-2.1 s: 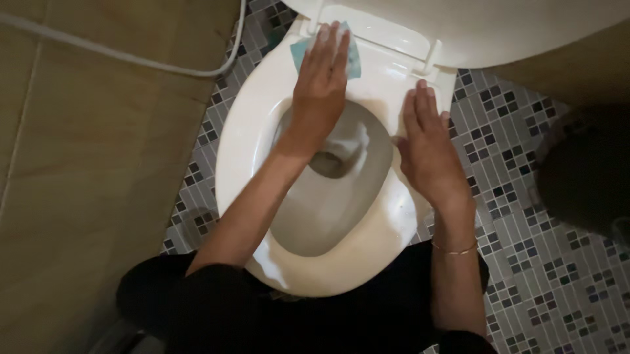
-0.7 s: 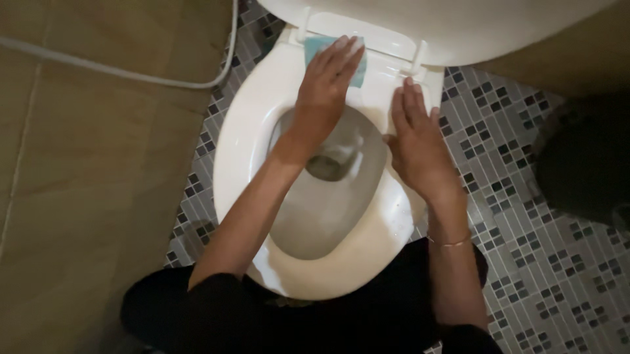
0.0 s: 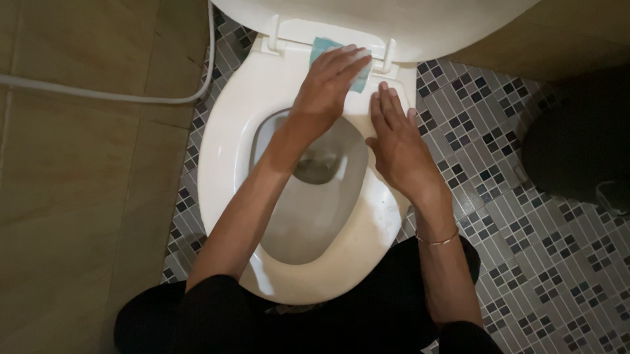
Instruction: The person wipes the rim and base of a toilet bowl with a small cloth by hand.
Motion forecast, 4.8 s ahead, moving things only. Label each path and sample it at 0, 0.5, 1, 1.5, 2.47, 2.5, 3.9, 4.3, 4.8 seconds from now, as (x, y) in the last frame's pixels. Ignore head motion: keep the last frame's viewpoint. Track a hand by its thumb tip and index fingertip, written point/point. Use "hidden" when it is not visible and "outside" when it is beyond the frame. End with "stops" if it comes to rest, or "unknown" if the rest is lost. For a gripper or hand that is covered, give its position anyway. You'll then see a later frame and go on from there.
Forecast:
small light blue cloth: (340, 64) (346, 63) (350, 62) (349, 66) (319, 82) (320, 81) (260, 89) (258, 103) (271, 106)
left hand: (349, 80)/(366, 58) (357, 79)/(370, 58) (362, 75)/(374, 57) (358, 81)/(377, 64) (326, 100)/(345, 71) (326, 100)/(345, 71) (284, 100)/(273, 71) (281, 114)/(268, 86) (268, 127)/(289, 96)

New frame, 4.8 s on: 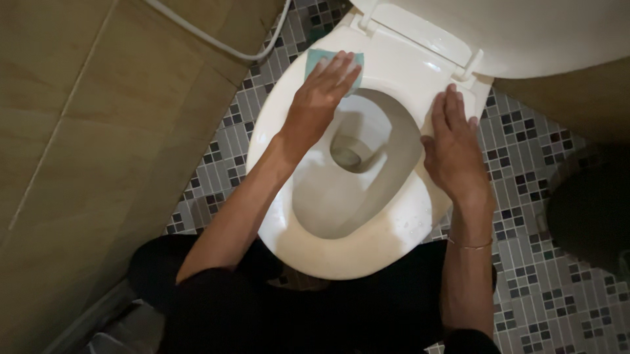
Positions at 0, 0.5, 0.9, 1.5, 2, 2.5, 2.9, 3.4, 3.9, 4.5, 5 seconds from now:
small light blue cloth: (334, 72) (363, 68) (377, 66) (388, 74) (403, 88) (372, 70) (338, 74) (327, 74) (332, 69) (334, 75) (335, 66)
left hand: (322, 92)/(356, 67) (357, 85)/(387, 70) (373, 84)/(398, 70) (382, 97)/(407, 89) (391, 104)/(425, 102) (360, 85)/(396, 64) (343, 98)/(363, 65) (330, 92)/(347, 58) (345, 88)/(351, 52) (336, 87)/(354, 63) (347, 87)/(353, 52)

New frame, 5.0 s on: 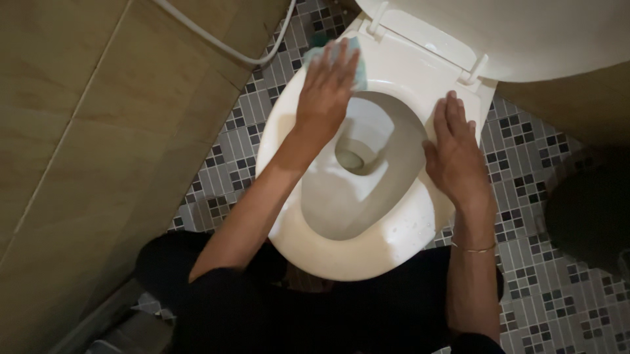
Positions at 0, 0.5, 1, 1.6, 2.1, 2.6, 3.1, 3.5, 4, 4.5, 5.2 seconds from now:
small light blue cloth: (336, 65) (336, 64) (340, 55) (292, 98) (288, 116) (287, 126) (303, 110) (310, 102) (319, 87) (340, 78) (305, 92)
left hand: (347, 86)/(354, 51) (352, 82)/(353, 47) (358, 71)/(351, 35) (286, 115)/(294, 85) (280, 139)/(299, 109) (297, 147)/(305, 115) (315, 131)/(323, 101) (323, 121)/(331, 93) (327, 107)/(340, 78) (337, 104)/(361, 76) (320, 109)/(316, 78)
right hand: (425, 142)/(441, 99) (423, 143)/(441, 99) (422, 146)/(444, 101) (416, 143)/(441, 99) (414, 144)/(439, 98) (415, 142)/(438, 98) (415, 141)/(440, 97) (414, 143)/(440, 99) stops

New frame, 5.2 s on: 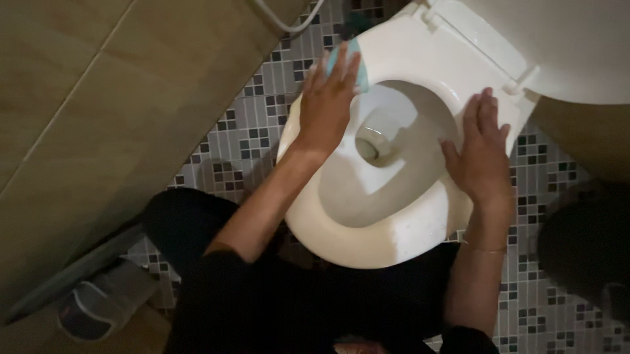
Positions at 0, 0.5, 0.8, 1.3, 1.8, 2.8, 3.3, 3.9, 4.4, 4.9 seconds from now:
small light blue cloth: (343, 69) (319, 84) (316, 90) (320, 98) (324, 88) (304, 140) (294, 119) (310, 145) (297, 159) (302, 152)
left hand: (354, 89)/(357, 55) (307, 104)/(326, 83) (308, 106)/(322, 89) (321, 123)/(334, 91) (336, 110)/(338, 78) (293, 155)/(316, 145) (295, 138)/(310, 119) (308, 163)/(326, 158) (294, 178)/(297, 156) (213, 104)/(220, 92)
right hand: (441, 140)/(477, 94) (440, 140)/(475, 92) (440, 140)/(474, 92) (441, 138)/(477, 91) (441, 137)/(475, 89) (445, 137)/(477, 91) (345, 154)/(351, 107) (344, 156)/(351, 114) (309, 177)/(309, 141) (292, 161)/(287, 142)

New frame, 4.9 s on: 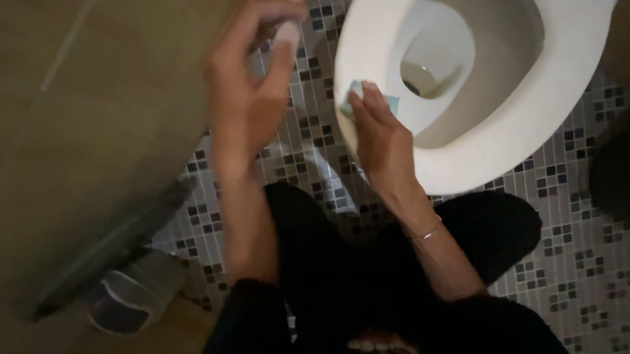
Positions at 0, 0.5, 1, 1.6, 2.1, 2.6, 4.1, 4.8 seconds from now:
small light blue cloth: (370, 104) (363, 99) (359, 107) (360, 104) (368, 97) (366, 70) (370, 96) (344, 69)
left hand: (287, 37)/(296, 19) (307, 22)/(308, 4) (305, 29)/(306, 5) (307, 43)/(312, 16) (312, 45)/(312, 14) (312, 46)/(315, 17) (313, 49)/(314, 17) (266, 47)/(266, 23)
right hand: (357, 116)/(351, 94) (346, 123)/(348, 88) (344, 138)/(336, 102) (345, 125)/(341, 88) (342, 116)/(363, 76) (352, 88)/(377, 47) (344, 113)/(360, 76) (323, 83)/(338, 40)

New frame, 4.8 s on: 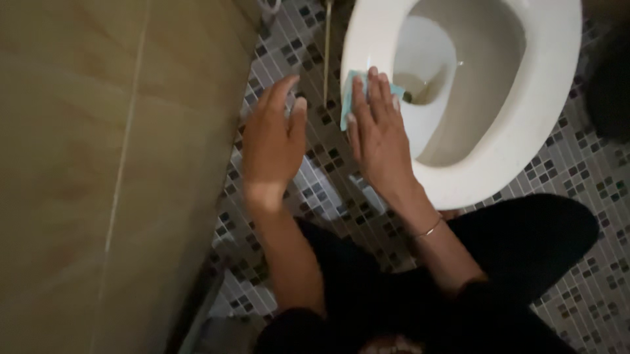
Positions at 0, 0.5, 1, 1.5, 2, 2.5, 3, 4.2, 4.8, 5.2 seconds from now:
small light blue cloth: (369, 99) (354, 113) (352, 112) (355, 116) (359, 117) (356, 112) (351, 83) (345, 110) (351, 80) (374, 8)
right hand: (351, 116)/(359, 75) (335, 135)/(347, 93) (333, 132)/(329, 100) (346, 127)/(336, 108) (344, 136)/(349, 101) (346, 134)/(349, 94) (346, 106)/(341, 66) (341, 133)/(324, 104) (337, 105)/(332, 79) (360, 27)/outside

